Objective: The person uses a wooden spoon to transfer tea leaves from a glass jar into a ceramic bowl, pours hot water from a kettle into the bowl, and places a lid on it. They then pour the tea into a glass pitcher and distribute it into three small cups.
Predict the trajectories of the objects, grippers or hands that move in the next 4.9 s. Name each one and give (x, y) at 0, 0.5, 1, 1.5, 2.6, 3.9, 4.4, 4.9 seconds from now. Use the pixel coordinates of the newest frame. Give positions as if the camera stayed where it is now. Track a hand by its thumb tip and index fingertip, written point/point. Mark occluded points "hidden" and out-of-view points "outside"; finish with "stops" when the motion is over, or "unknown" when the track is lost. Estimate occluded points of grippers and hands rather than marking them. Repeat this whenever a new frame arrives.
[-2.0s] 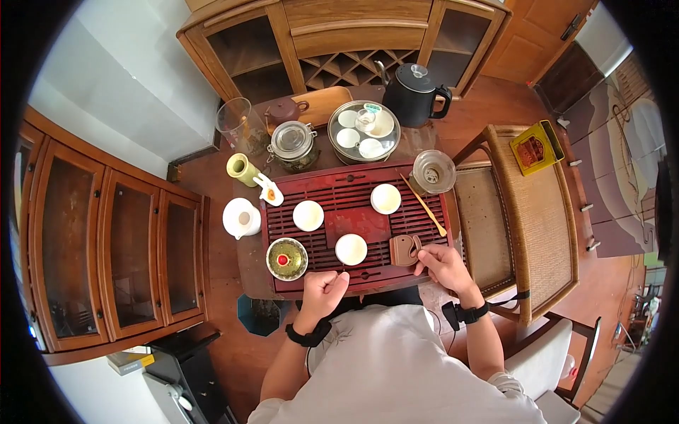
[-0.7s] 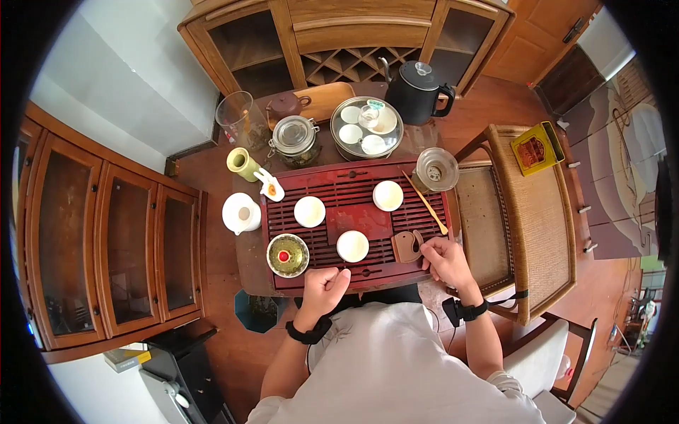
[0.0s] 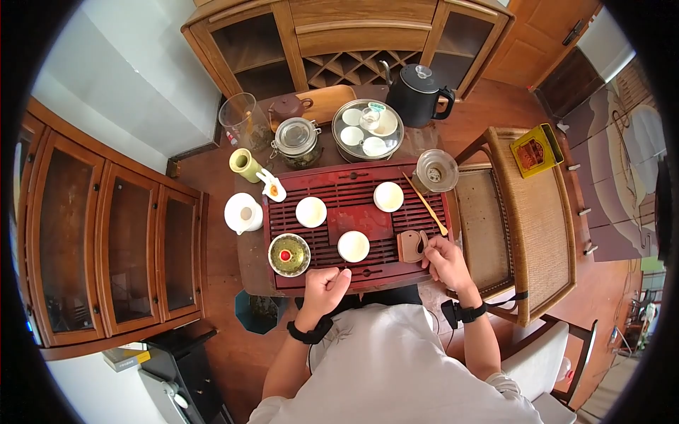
brown clay holder: (412, 246) (414, 254) (366, 163) (350, 165) (347, 170) (353, 173) stops
right hand: (427, 248)/(425, 254) (429, 252)/(430, 252) (385, 155)/(390, 150) (365, 160)/(367, 155) (359, 165)/(360, 158) (385, 144)/(391, 131) (439, 188)/(454, 148) (419, 199)/(424, 139)

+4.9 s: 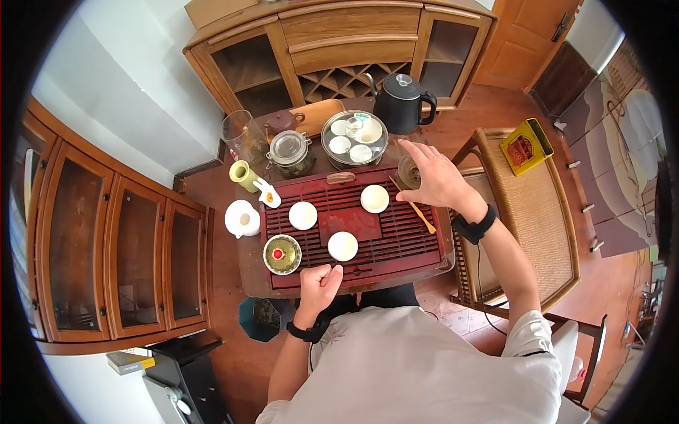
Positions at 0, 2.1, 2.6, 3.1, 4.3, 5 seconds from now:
right hand: (402, 198)/(402, 141) (407, 197)/(417, 143) (410, 195)/(419, 144) (412, 200)/(422, 142) (425, 197)/(403, 153) (417, 204)/(399, 149)

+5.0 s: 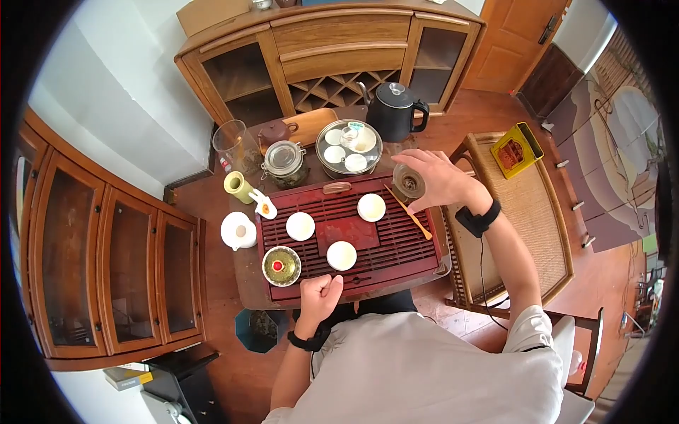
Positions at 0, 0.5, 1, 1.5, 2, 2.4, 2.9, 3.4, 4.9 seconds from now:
right hand: (414, 212)/(395, 158) (402, 204)/(393, 164) (401, 200)/(393, 166) (401, 199)/(392, 164) (400, 197)/(392, 163) (400, 196)/(392, 163) (399, 196)/(392, 164) (399, 196)/(393, 165) (402, 205)/(395, 152)

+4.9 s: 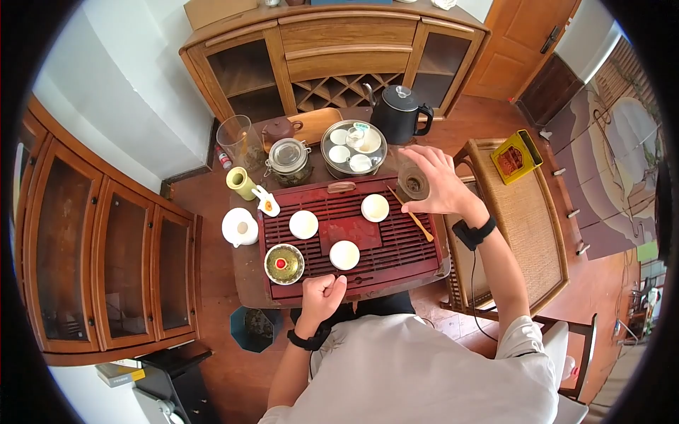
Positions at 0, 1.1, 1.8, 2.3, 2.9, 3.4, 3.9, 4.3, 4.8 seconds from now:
white tea cup: (375, 208) (375, 208) (375, 208) (372, 210) (379, 225) stops
white tea cup: (345, 254) (345, 254) (345, 254) (345, 254) (344, 255) (359, 259) stops
white tea cup: (303, 225) (303, 225) (303, 225) (303, 225) (303, 225) (303, 225) (302, 225) (324, 243) (326, 243)
right hand: (407, 206)/(403, 154) (374, 252)/(396, 266) (366, 249)/(382, 259) (375, 225)/(363, 198) (361, 268)/(342, 236) (367, 270)/(348, 243) (317, 234)/(300, 216) (339, 251)/(320, 232) (336, 151)/(339, 128)

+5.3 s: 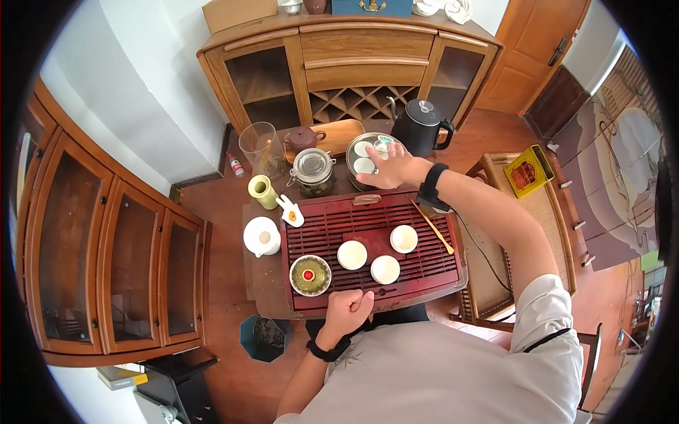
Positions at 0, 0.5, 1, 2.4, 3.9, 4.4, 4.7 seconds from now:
round glass pot lid: (377, 158) (375, 155) (384, 93) (348, 124) (350, 125) (350, 122) (350, 120)
right hand: (356, 179)/(370, 149) (359, 178)/(371, 140) (389, 86)/(388, 82) (344, 112)/(353, 118) (353, 106)/(351, 112) (350, 99)/(354, 104) (353, 84)/(370, 87)

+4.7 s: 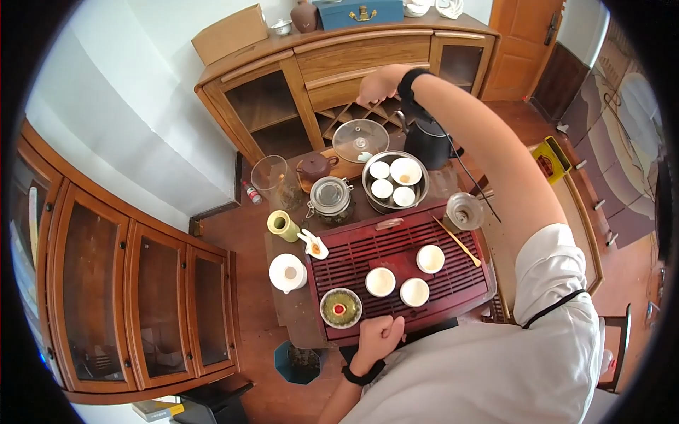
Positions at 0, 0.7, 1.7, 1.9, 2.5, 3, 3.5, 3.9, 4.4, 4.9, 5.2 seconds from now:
small white cup: (380, 170) (380, 170) (378, 170) (377, 171) (381, 169) (354, 247) (360, 252) (359, 252) (359, 252) (359, 252) hidden
small white cup: (382, 189) (382, 189) (382, 189) (382, 189) (382, 189) (382, 189) (382, 189) (382, 189) (383, 189) (398, 198) (398, 246)
left hand: (403, 317)/(383, 335) (421, 326)/(393, 349) (366, 173)/(377, 163) (367, 174)/(378, 164) (369, 178)/(377, 159) (348, 264)/(350, 238) (355, 269)/(352, 239) (384, 200)/(375, 178) (382, 202)/(373, 187) (395, 219)/(391, 196) (389, 258)/(394, 237)
right hand: (358, 104)/(376, 104) (471, 297)/(470, 292) (461, 277)/(463, 276) stops

